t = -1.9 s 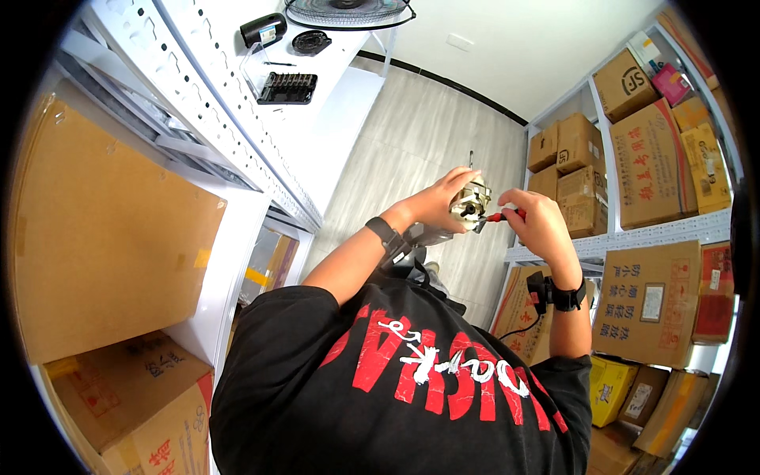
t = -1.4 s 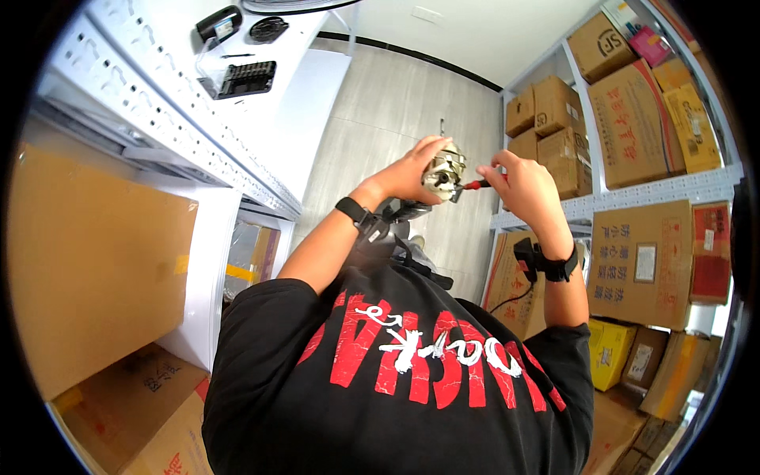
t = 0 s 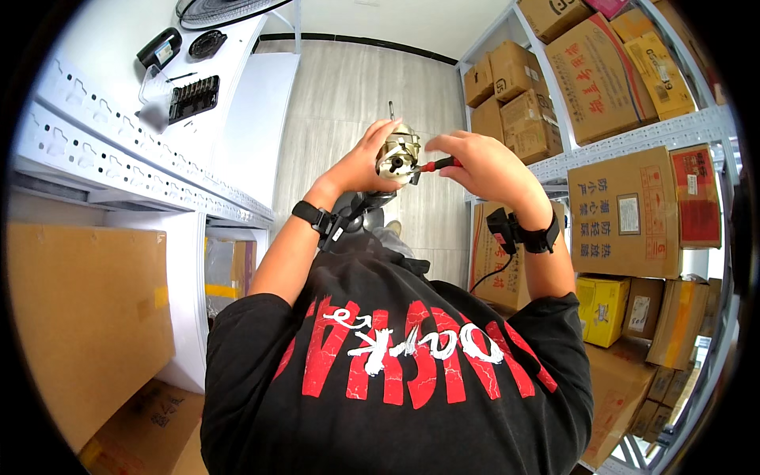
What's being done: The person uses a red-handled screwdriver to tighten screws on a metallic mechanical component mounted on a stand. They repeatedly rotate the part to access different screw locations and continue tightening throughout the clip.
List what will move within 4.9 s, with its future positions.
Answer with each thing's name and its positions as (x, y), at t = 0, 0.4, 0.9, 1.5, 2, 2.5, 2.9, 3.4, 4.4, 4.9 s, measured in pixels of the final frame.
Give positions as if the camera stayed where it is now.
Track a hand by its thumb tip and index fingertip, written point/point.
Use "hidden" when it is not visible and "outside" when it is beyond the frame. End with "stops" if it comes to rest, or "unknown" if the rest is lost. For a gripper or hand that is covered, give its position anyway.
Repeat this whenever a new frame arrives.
right hand: (442, 167)/(441, 157) (433, 155)/(429, 146) (429, 162)/(441, 149) (436, 169)/(430, 157) (433, 161)/(431, 146) (437, 159)/(443, 148) (441, 168)/(436, 163) (435, 149)/(439, 145) (436, 164)/(432, 157) (435, 155)/(440, 147)

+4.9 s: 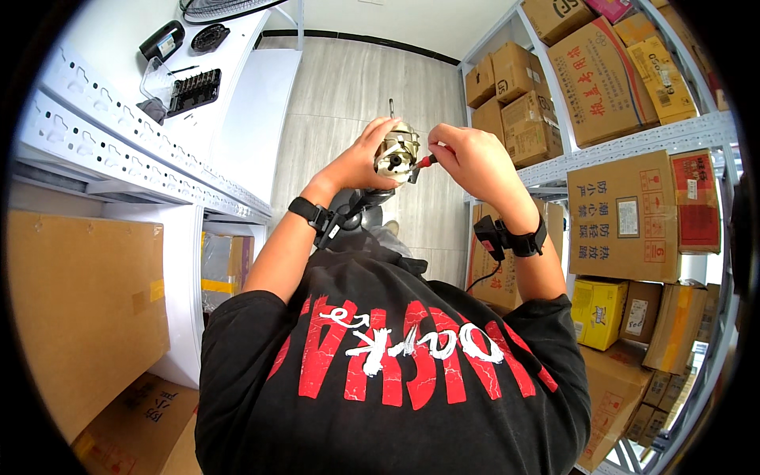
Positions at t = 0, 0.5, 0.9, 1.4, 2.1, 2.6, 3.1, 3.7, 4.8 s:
metal fan motor on a stand: (397, 152) (396, 152) (393, 151) (394, 152) (393, 151) (393, 152) (393, 148) (381, 152) (394, 158)
left hand: (395, 184)/(400, 119) (393, 184)/(401, 119) (389, 183)/(397, 118) (389, 184)/(398, 119) (388, 186)/(397, 119) (382, 191)/(377, 127) (393, 187)/(375, 127) (395, 183)/(364, 129) (402, 174)/(382, 145)

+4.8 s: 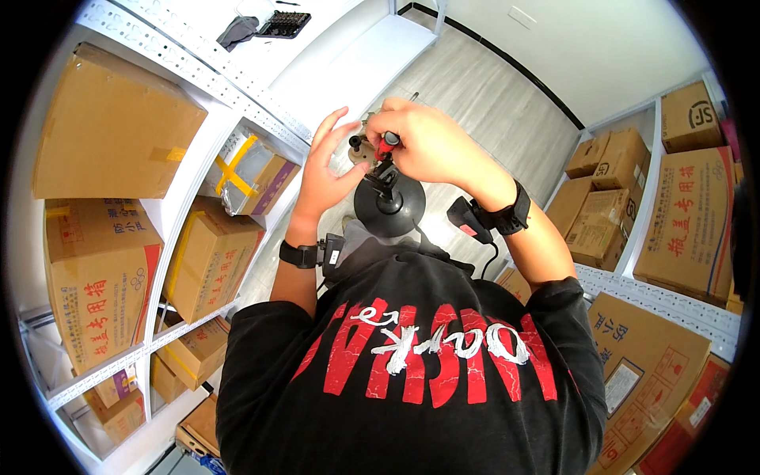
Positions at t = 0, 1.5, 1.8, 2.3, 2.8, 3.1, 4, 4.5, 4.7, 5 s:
red and black screwdriver: (385, 146) hidden hidden hidden (363, 135) stops
left hand: (368, 165)/(359, 127) (371, 162)/(371, 137) (375, 159)/(374, 139) (375, 155)/(373, 138) (375, 147)/(369, 128) (371, 150)/(370, 136) (375, 152)/(369, 136) (375, 159)/(373, 140) (373, 150)/(367, 136) (379, 159)/(374, 140)
right hand: (397, 148)/(381, 143) (353, 146)/(374, 138) (363, 157)/(359, 143) (360, 147)/(366, 137) (359, 142)/(368, 134) (368, 147)/(366, 136) (369, 142)/(371, 131) (366, 143)/(365, 131) (362, 141)/(372, 129) (365, 141)/(371, 132)

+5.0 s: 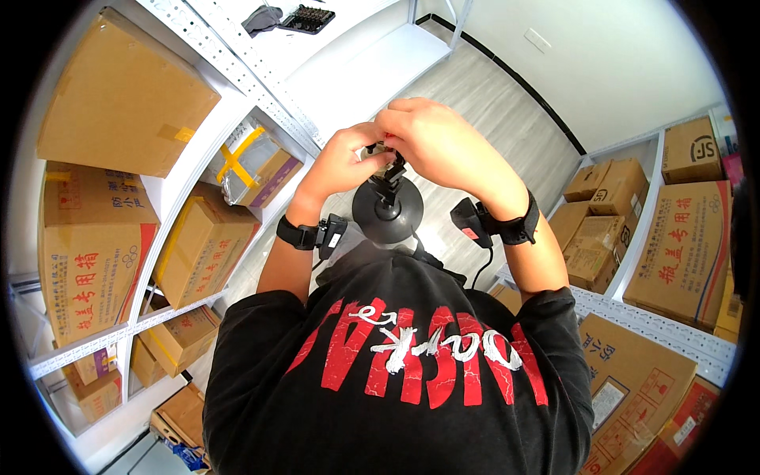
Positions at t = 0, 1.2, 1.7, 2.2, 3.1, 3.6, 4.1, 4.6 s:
red and black screwdriver: (390, 134) (399, 133) (420, 146) (462, 148) (476, 170) (491, 169) (509, 192) (487, 235)
metal fan motor on a stand: (373, 148) (384, 142) (397, 136) (402, 137) (400, 138) (394, 144) stops
left hand: (394, 161)/(391, 143) (374, 168)/(376, 153) (388, 173)/(390, 164) (388, 165)/(378, 165) (385, 160)/(380, 160) (336, 109)/(335, 106) (310, 34)/(306, 35) (323, 28)/(322, 25)
right hand: (386, 141)/(393, 134) (398, 139)/(401, 124) (428, 152)/(425, 135) (469, 155)/(469, 138) (482, 176)/(488, 159) (498, 173)/(505, 160) (517, 196)/(525, 187) (497, 242)/(510, 235)

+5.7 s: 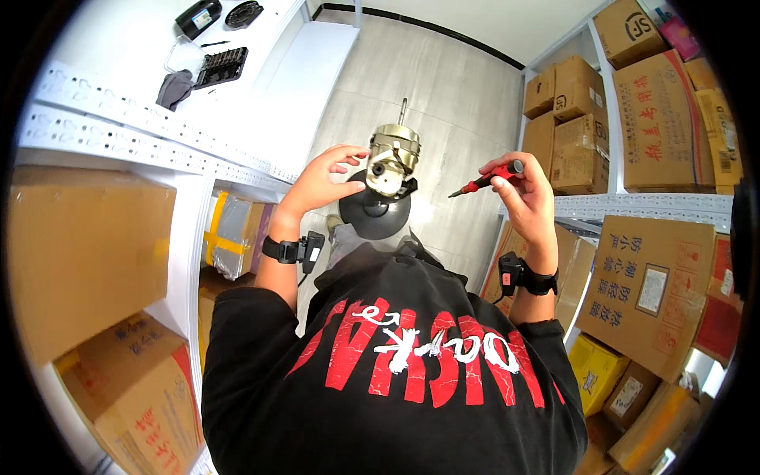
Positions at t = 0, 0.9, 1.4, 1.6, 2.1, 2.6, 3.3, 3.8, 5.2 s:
red and black screwdriver: (484, 180) (440, 205) (425, 190) (442, 191) (448, 190) (481, 129) (452, 134) (484, 172) (438, 119)
small black wired capacitor: (410, 186) (410, 186) (411, 186) (412, 183) (416, 187) (451, 114) (425, 122) (426, 174) (419, 119)
left hand: (360, 185)/(364, 153) (366, 188)/(365, 145) (380, 181)/(404, 140) (381, 180)/(401, 133) (381, 179)/(398, 129) (382, 181)/(398, 130) (383, 178)/(398, 130) (381, 177)/(396, 129) (377, 175)/(415, 135)
right hand: (493, 177)/(497, 164) (437, 212)/(429, 199) (423, 202)/(419, 179) (424, 191)/(430, 173) (420, 187)/(430, 175) (450, 110)/(459, 103) (432, 117)/(430, 114) (474, 142)/(471, 138) (420, 129)/(424, 111)

